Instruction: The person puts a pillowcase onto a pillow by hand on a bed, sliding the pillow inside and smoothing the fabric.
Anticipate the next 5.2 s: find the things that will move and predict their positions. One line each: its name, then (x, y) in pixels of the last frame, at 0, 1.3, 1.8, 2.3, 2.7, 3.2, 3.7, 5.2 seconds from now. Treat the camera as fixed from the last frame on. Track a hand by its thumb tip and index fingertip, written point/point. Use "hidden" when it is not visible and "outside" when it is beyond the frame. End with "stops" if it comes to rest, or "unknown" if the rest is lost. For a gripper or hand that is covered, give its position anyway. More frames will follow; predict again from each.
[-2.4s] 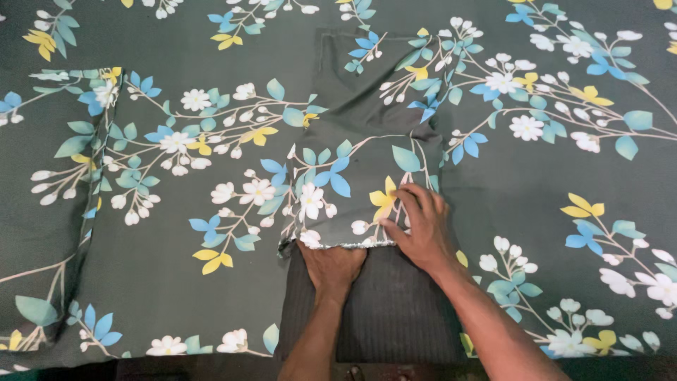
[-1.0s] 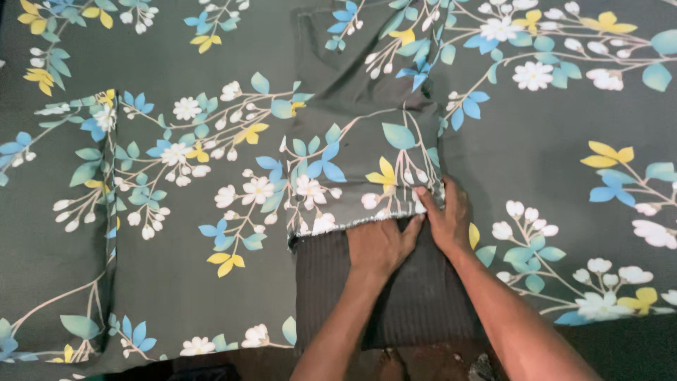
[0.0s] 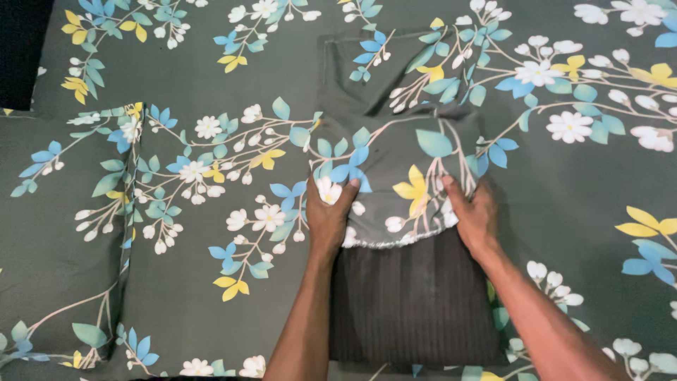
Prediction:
grey floral pillowcase: (400, 143) (417, 110) (419, 108) (423, 131) (424, 66) (413, 89) (403, 72) (422, 53)
black striped pillow: (410, 291) (443, 235) (432, 208) (437, 207) (439, 200) (425, 221) (427, 228) (444, 202)
left hand: (356, 181)/(330, 162) (367, 132)/(352, 137) (323, 71)/(314, 85) (347, 58)/(340, 54) outside (351, 67)/(338, 58) (348, 99)/(336, 90) (397, 137)/(391, 125)
right hand: (447, 178)/(459, 171) (508, 117)/(505, 124) (516, 52)/(512, 74) (469, 56)/(474, 57) outside (499, 68)/(495, 70) (457, 131)/(492, 103) (411, 150)/(418, 119)

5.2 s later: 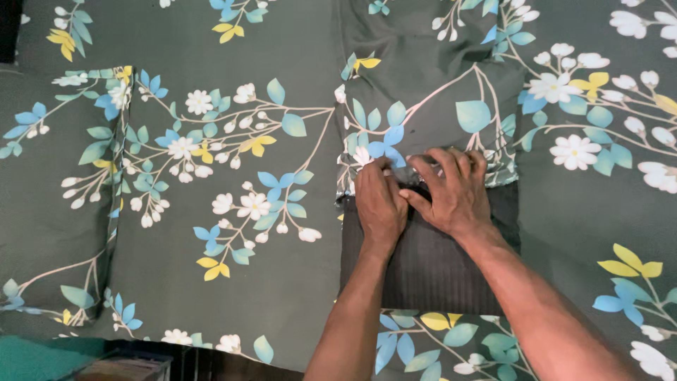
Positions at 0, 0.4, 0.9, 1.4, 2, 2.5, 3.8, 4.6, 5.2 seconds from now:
grey floral pillowcase: (428, 85) (421, 94) (413, 99) (413, 95) (425, 94) (427, 87) (436, 109) (440, 111) (448, 112)
black striped pillow: (432, 246) (432, 249) (445, 240) (459, 235) (443, 238) (437, 243) (434, 239) stops
left hand: (389, 176)/(384, 163) (360, 201)/(343, 203) (383, 233)/(351, 194) (402, 232)/(394, 211) (402, 215)/(384, 198) (502, 166)/(493, 137) (514, 224)/(501, 178) (496, 215)/(489, 195) (445, 174)/(444, 138)
right hand: (402, 191)/(414, 159) (389, 189)/(385, 169) (353, 173)/(355, 168) (353, 210)/(353, 209) (505, 170)/(493, 149) (521, 173)/(519, 144) (526, 163)/(516, 167) (517, 198)/(503, 205) (456, 178)/(472, 152)

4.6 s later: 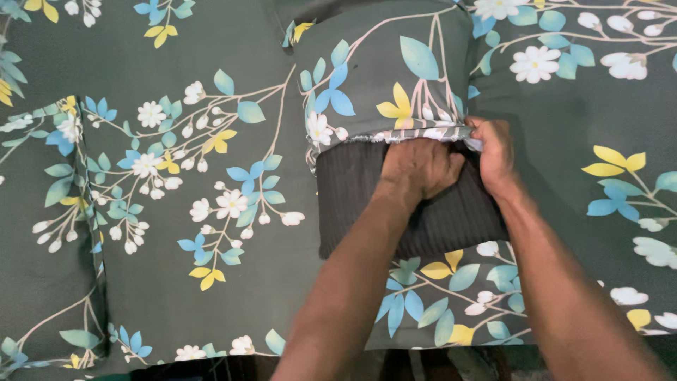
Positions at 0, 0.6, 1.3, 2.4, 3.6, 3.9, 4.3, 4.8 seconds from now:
grey floral pillowcase: (383, 58) (383, 58) (375, 58) (351, 57) (355, 71) (347, 73) (364, 62) (358, 60)
black striped pillow: (407, 199) (401, 194) (395, 202) (380, 204) (386, 195) (412, 191) (430, 190) (392, 188)
left hand: (462, 152)/(452, 133) (399, 124)/(388, 87) (387, 130)/(379, 132) (348, 188)/(304, 184) (365, 208)/(325, 158) (380, 200)/(366, 176) (373, 188)/(360, 170) (362, 181)/(335, 162)
right hand: (484, 128)/(472, 139) (409, 126)/(418, 94) (398, 127)/(402, 125) (365, 151)/(395, 112) (313, 160)/(317, 153) (309, 184)/(310, 182) (299, 186)/(285, 180) (419, 124)/(417, 108)

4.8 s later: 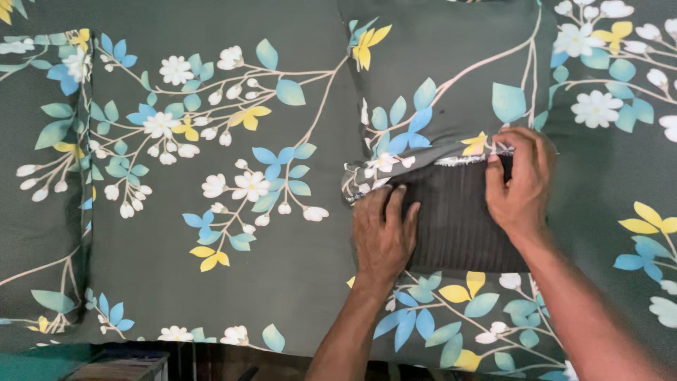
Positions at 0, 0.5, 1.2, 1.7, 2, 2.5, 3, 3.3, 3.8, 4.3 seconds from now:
grey floral pillowcase: (450, 79) (467, 70) (484, 40) (476, 50) (465, 54) (465, 64) (479, 66) (474, 70) (463, 77) (479, 54)
black striped pillow: (455, 217) (464, 211) (463, 214) (476, 210) (471, 208) (464, 213) (450, 205) (443, 208) (448, 211) (452, 196)
left hand: (423, 203)/(401, 179) (455, 139)/(449, 135) (467, 142)/(446, 155) (475, 148)/(449, 124) (511, 173)/(485, 147) (560, 235)/(557, 165) (544, 193)/(531, 158) (533, 194)/(519, 174) (511, 201)/(511, 171) (443, 128)/(437, 120)
right hand: (496, 157)/(499, 141) (499, 148)/(500, 132) (493, 147)/(502, 155) (543, 156)/(550, 141) (550, 150)/(551, 143) (550, 149)/(540, 148) (554, 171)/(543, 172) (546, 180)/(537, 179) (531, 182)/(527, 175) (484, 140)/(487, 119)

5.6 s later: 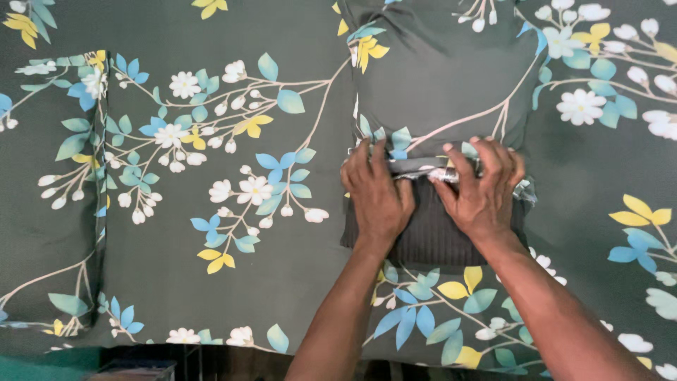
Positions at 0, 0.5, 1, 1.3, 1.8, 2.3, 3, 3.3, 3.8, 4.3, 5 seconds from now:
grey floral pillowcase: (444, 79) (437, 65) (412, 78) (396, 94) (392, 93) (392, 101) (374, 110) (368, 113) (385, 103) (371, 107) (408, 99)
black striped pillow: (432, 220) (439, 212) (422, 224) (425, 229) (424, 229) (426, 227) (409, 232) (424, 227) (453, 218) (370, 230) (398, 224)
left hand: (401, 177)/(378, 141) (362, 151)/(361, 137) (377, 178)/(369, 176) (393, 202)/(382, 210) (390, 209)/(362, 182) (371, 228)/(339, 220) (380, 256)/(340, 214) (384, 246)/(360, 213) (385, 229)/(383, 213) (314, 218)/(300, 186) (483, 259)/(461, 192)
right hand: (433, 176)/(449, 149) (381, 169)/(388, 128) (395, 177)/(380, 151) (404, 185)/(390, 167) (397, 191)/(397, 162) (377, 193)/(371, 167) (335, 200)/(334, 199) (338, 212)/(337, 211) (337, 216)/(320, 202) (412, 198)/(428, 160) (494, 177)/(493, 168)

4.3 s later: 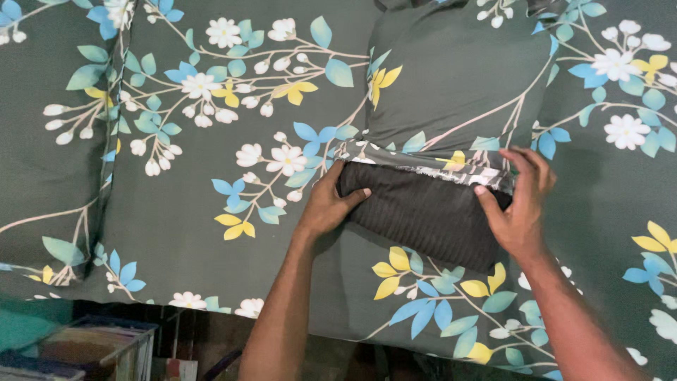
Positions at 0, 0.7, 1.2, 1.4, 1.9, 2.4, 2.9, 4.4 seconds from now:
grey floral pillowcase: (455, 90) (477, 91) (492, 93) (494, 94) (479, 103) (517, 97) (503, 104) (473, 105)
black striped pillow: (425, 214) (454, 212) (461, 212) (455, 212) (445, 215) (467, 203) (449, 231) (452, 224)
left hand: (368, 193)/(354, 159) (530, 259)/(524, 190) (533, 231)/(527, 175) (530, 224)/(514, 176) (490, 212)/(490, 184) (465, 140)/(469, 126) (464, 174)/(450, 175) (391, 149)/(385, 153)
right hand: (476, 188)/(503, 153) (544, 183)/(545, 174) (534, 196)/(535, 191) (528, 209)/(532, 204) (520, 213)/(525, 203) (499, 155)/(518, 121) (473, 181)/(483, 177) (509, 180)/(522, 168)

